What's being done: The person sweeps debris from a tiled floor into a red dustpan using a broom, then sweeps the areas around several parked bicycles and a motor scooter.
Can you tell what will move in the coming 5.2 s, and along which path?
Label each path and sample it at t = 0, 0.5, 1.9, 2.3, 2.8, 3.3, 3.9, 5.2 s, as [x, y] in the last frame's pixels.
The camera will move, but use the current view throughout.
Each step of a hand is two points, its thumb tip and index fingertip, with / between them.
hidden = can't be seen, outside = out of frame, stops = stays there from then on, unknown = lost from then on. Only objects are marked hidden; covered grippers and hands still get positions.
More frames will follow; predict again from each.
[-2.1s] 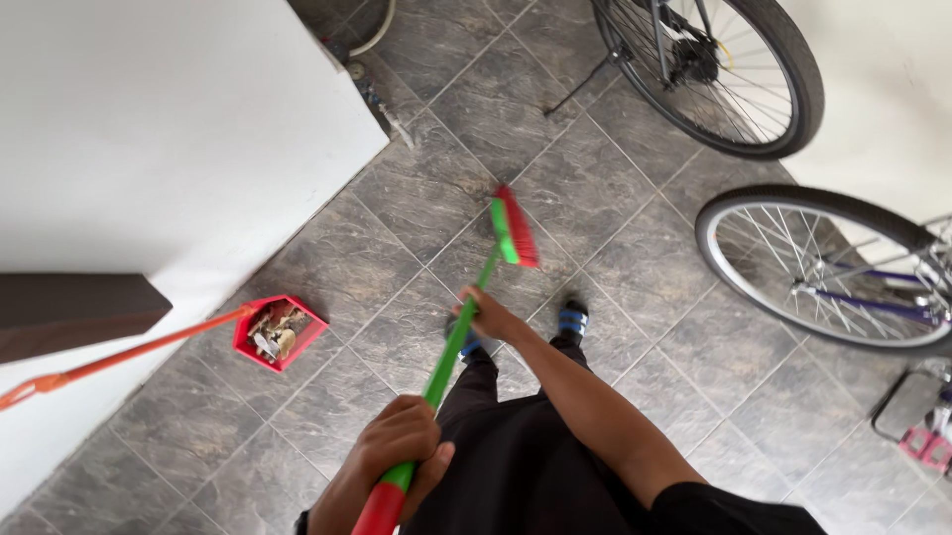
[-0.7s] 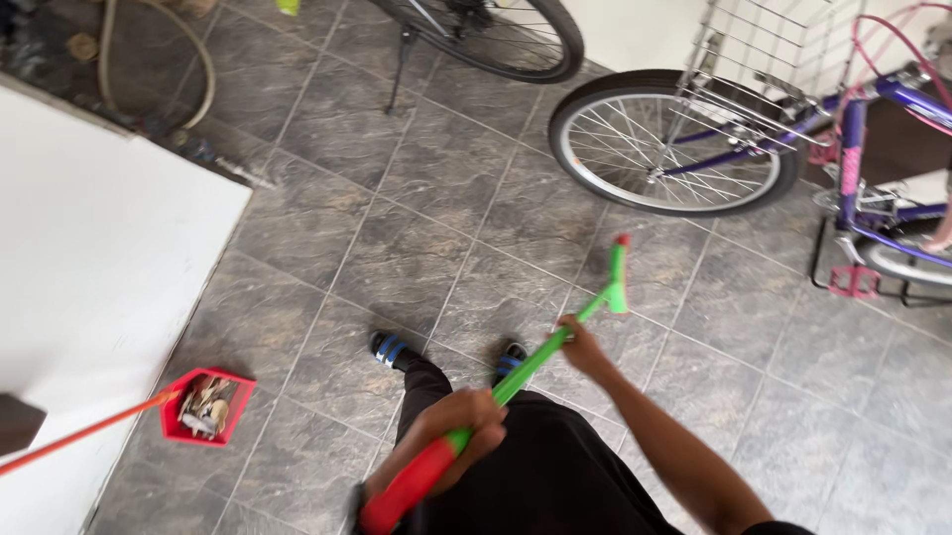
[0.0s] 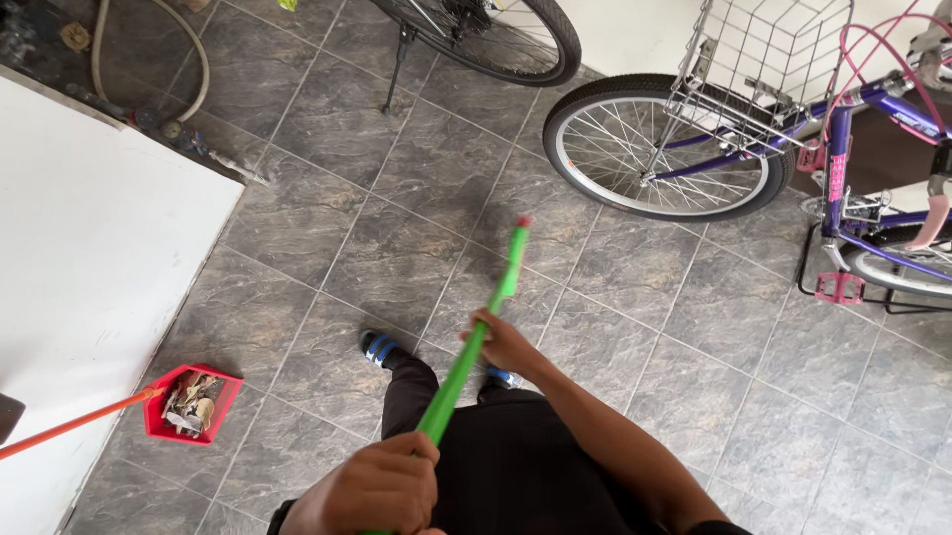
green and red broom: [464, 364] [540, 407] [508, 394] [587, 351] [521, 283] [593, 284] [550, 282] [782, 350]
left hand: [453, 529]/[404, 522] [525, 459]/[499, 458] [505, 503]/[460, 501] [559, 391]/[536, 395] [535, 314]/[492, 314] [579, 277]/[564, 275] [624, 353]/[582, 369] [844, 405]/[826, 413]
right hand: [469, 340]/[476, 334] [533, 379]/[545, 382] [508, 367]/[518, 365] [596, 331]/[609, 323] [515, 281]/[523, 278] [588, 292]/[598, 289] [525, 276]/[533, 272] [750, 325]/[755, 305]

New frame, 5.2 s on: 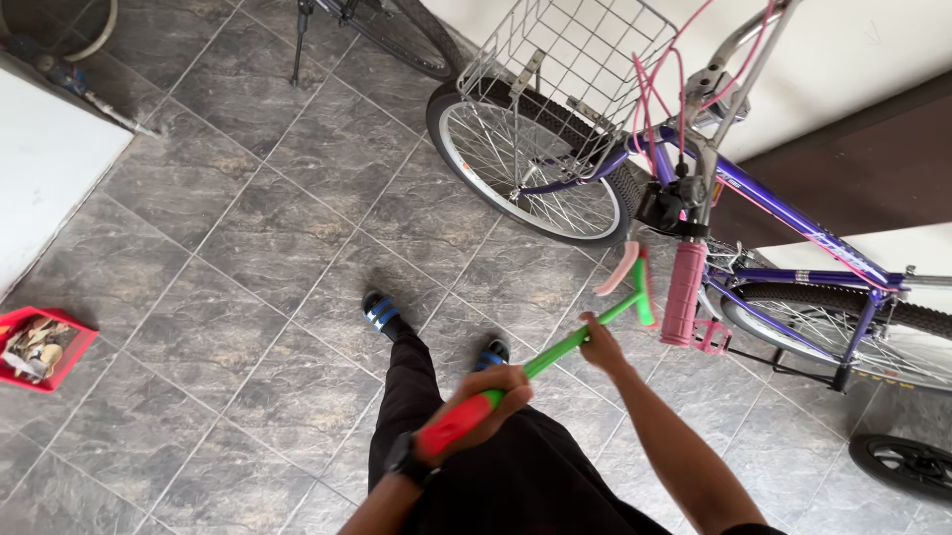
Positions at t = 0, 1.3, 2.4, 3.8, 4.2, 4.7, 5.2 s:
green and red broom: [553, 354] [581, 383] [601, 374] [547, 394] [450, 380] [545, 403] [427, 384]
left hand: [530, 400]/[516, 407] [597, 487]/[571, 465] [626, 491]/[616, 465] [533, 455]/[511, 457] [460, 519]/[411, 526] [509, 442]/[504, 445] [405, 450]/[364, 469]
right hand: [564, 333]/[573, 315] [563, 358]/[577, 352] [580, 350]/[581, 339] [539, 358]/[551, 349] [444, 347]/[454, 341] [545, 394]/[555, 380] [437, 358]/[440, 343]

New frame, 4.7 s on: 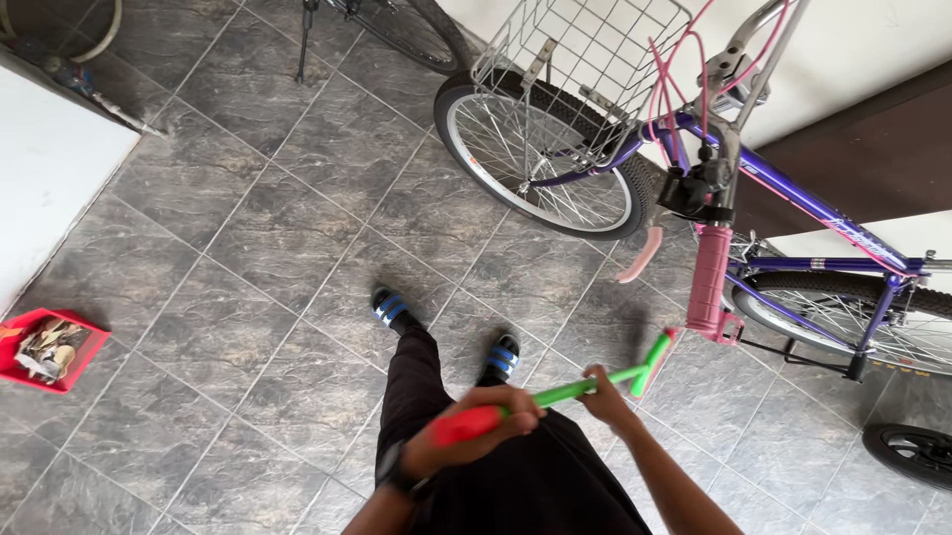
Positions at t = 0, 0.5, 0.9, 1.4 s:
green and red broom: [565, 392] [447, 372] [417, 377] [397, 349]
left hand: [532, 425]/[526, 428] [430, 428]/[389, 446] [375, 533]/outside [385, 460]/[341, 483]
right hand: [564, 387]/[574, 373] [455, 350]/[458, 336] [421, 357]/[440, 348] [397, 329]/[411, 323]

